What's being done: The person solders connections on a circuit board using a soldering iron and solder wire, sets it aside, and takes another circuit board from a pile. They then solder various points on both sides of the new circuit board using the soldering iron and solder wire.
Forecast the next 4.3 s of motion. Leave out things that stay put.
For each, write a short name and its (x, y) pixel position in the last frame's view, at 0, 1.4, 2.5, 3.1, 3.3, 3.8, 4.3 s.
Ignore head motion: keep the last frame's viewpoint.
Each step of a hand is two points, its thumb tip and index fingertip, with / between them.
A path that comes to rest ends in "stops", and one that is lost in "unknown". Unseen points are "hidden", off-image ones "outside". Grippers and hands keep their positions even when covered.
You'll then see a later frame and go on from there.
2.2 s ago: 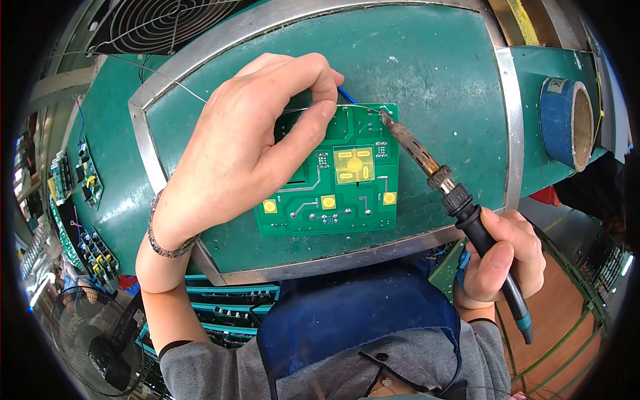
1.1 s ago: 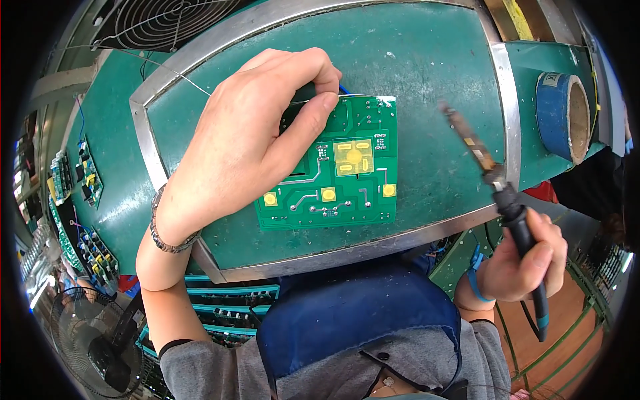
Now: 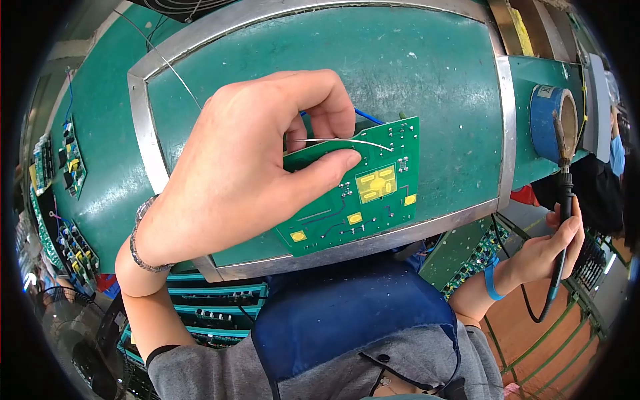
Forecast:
soldering iron with black handle: (565, 185) (536, 195) (442, 227) (509, 215) (518, 223) (568, 193) (535, 203)
silver solder wire: (197, 102) (199, 177) (195, 157) (218, 197) (188, 182) (197, 90) (202, 110)
green circuit board with blue lead: (348, 190) (376, 132) (415, 167) (415, 167) (387, 149) (402, 159) (403, 160)
left hand: (335, 159)/(326, 137) (340, 119)/(332, 114) (307, 158)/(309, 147) (379, 227)/(363, 223) (303, 182)/(297, 181) (326, 112)/(327, 96) (322, 141)/(329, 125)
right hand: (577, 219)/(574, 201) (546, 263)/(547, 205) (470, 267)/(474, 229) (533, 264)/(526, 221) (536, 268)/(533, 226) (571, 211)/(571, 204) (553, 245)/(550, 215)

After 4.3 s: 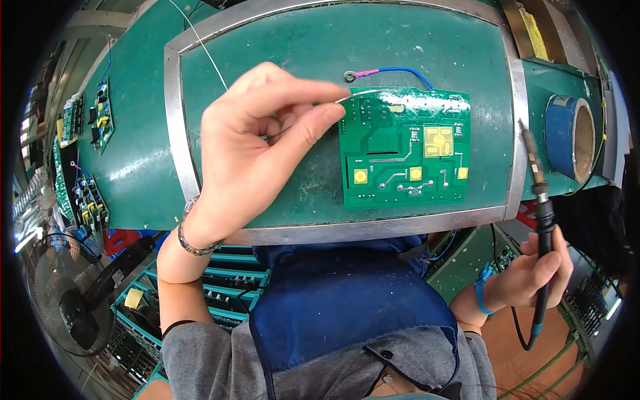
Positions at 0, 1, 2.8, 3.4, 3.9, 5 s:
soldering iron with black handle: (544, 213) (474, 226) (461, 226) (460, 236) (443, 241) (459, 250)
silver solder wire: (221, 77) (253, 130) (268, 124) (270, 126) (256, 126) (249, 144)
left hand: (323, 116)/(331, 102) (352, 167)/(363, 159) (369, 165)/(390, 153) (366, 179)/(388, 164) (352, 178)/(368, 164) (345, 200)/(367, 186)
right hand: (559, 260)/(559, 228) (500, 268)/(500, 236) (477, 266)/(486, 241) (477, 275)/(485, 247) (461, 275)/(468, 250) (480, 288)/(485, 259)

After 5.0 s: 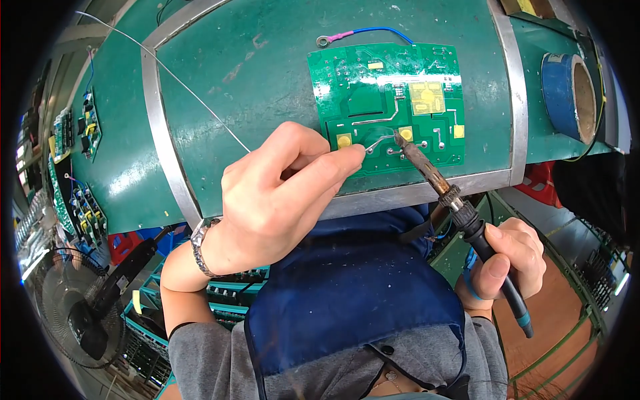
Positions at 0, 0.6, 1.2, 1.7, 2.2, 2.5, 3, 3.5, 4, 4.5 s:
soldering iron with black handle: (465, 218) (454, 219) (441, 226) (457, 247) (454, 229) (454, 229) (467, 240) (458, 229) (464, 228) (469, 228)
silver solder wire: (222, 122) (233, 112) (219, 118) (215, 177) (217, 151) (219, 133) (216, 141) (224, 132) (236, 117) (249, 108)
left hand: (332, 171)/(352, 152) (345, 168)/(367, 148) (330, 172)/(348, 156) (324, 227)/(341, 217) unknown
right hand: (492, 260)/(495, 227) (475, 259)/(482, 230) (465, 264)/(469, 236) (474, 290)/(483, 260) (477, 268)/(482, 240) (477, 267)/(482, 241) (486, 283)/(493, 252) (479, 268)/(485, 242) (484, 268)/(490, 240) (490, 269)/(496, 241)

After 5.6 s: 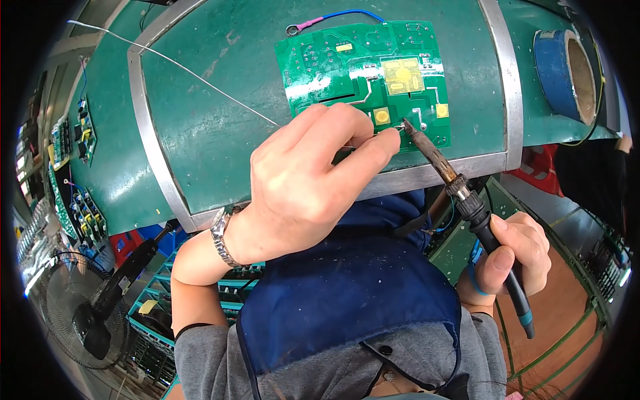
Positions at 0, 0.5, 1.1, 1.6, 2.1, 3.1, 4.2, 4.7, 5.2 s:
soldering iron with black handle: (471, 207) (469, 211) (487, 195) (488, 194) (490, 200) (506, 188) (502, 196) (593, 160) (533, 207)
silver solder wire: (228, 96) (223, 95) (230, 84) (237, 69) (238, 73) (218, 89) (232, 85) (201, 87) (213, 87)
left hand: (368, 150)/(388, 134) (364, 153)/(387, 134) (374, 139)/(396, 124) (377, 138)/(408, 124) (365, 147)/(403, 128) (375, 123)/(403, 108) (387, 149)/(419, 123) (351, 141)/(380, 120) (364, 134)/(382, 122)
right hand: (498, 251)/(503, 219) (494, 254)/(500, 221) (515, 238)/(516, 206) (515, 233)/(515, 205) (516, 239)/(516, 206) (536, 236)/(531, 205) (531, 235)/(529, 207) (604, 190)/(604, 177) (556, 256)/(553, 220)

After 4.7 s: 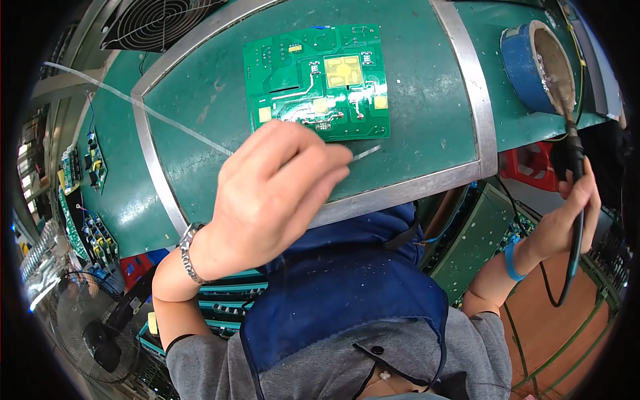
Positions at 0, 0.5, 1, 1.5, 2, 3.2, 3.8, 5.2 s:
soldering iron with black handle: (576, 150) (507, 210) (439, 207) (453, 226) (472, 189) (470, 195) (568, 139) (480, 104)
silver solder wire: (195, 135) (205, 134) (211, 131) (211, 131) (215, 132) (207, 134) (189, 130) (124, 127)
left hand: (322, 169)/(343, 150) (333, 162)/(345, 151) (337, 156)/(349, 143) (330, 148)/(341, 133) (334, 149)/(346, 135) (327, 146)/(341, 129) (312, 132)/(318, 118) (251, 43)/(261, 45)
right hand: (591, 179)/(591, 165) (535, 256)/(532, 220) (458, 249)/(469, 217) (454, 275)/(468, 245) (516, 220)/(507, 190) (501, 233)/(508, 196) (584, 160)/(585, 147) (520, 140)/(500, 108)

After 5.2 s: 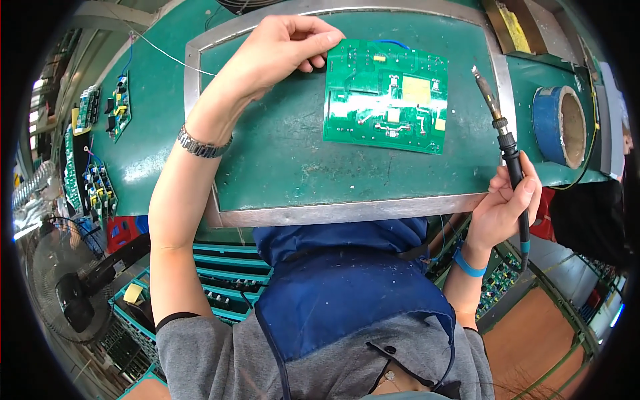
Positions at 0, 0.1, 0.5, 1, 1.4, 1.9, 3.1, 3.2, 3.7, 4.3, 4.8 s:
soldering iron with black handle: (508, 146) (506, 147) (506, 143) (504, 146) (510, 145) (505, 146) (500, 176) (488, 190) (463, 173) (454, 174) (479, 195)
silver solder wire: (190, 67) (190, 67) (190, 67) (190, 67) (190, 67) (190, 67) (223, 108) (227, 112) (233, 100) (235, 100) (244, 102)
green circuit board with blue lead: (386, 97) (384, 98) (256, 71) outside outside outside hidden hidden hidden hidden hidden
green circuit board with blue lead: (119, 107) (119, 107) (119, 107) (119, 107) (119, 107) (125, 104) (377, 118) stops
left hand: (340, 38)/(342, 43) (333, 44)/(336, 49) (151, 41)/(179, 33) outside outside (114, 117)/(110, 125) (296, 112)/(305, 100) (351, 171)/(367, 156) (350, 139)/(367, 127) (352, 140)/(372, 127) (362, 149)/(382, 136)
right hand: (535, 180)/(522, 152) (532, 179)/(521, 152) (527, 169)/(518, 148) (527, 172)/(515, 153) (531, 175)/(524, 155) (528, 171)/(517, 150) (526, 206)/(521, 178) (512, 225)/(511, 198) (483, 194)/(486, 179) (474, 198)/(478, 181) (498, 216)/(498, 201)

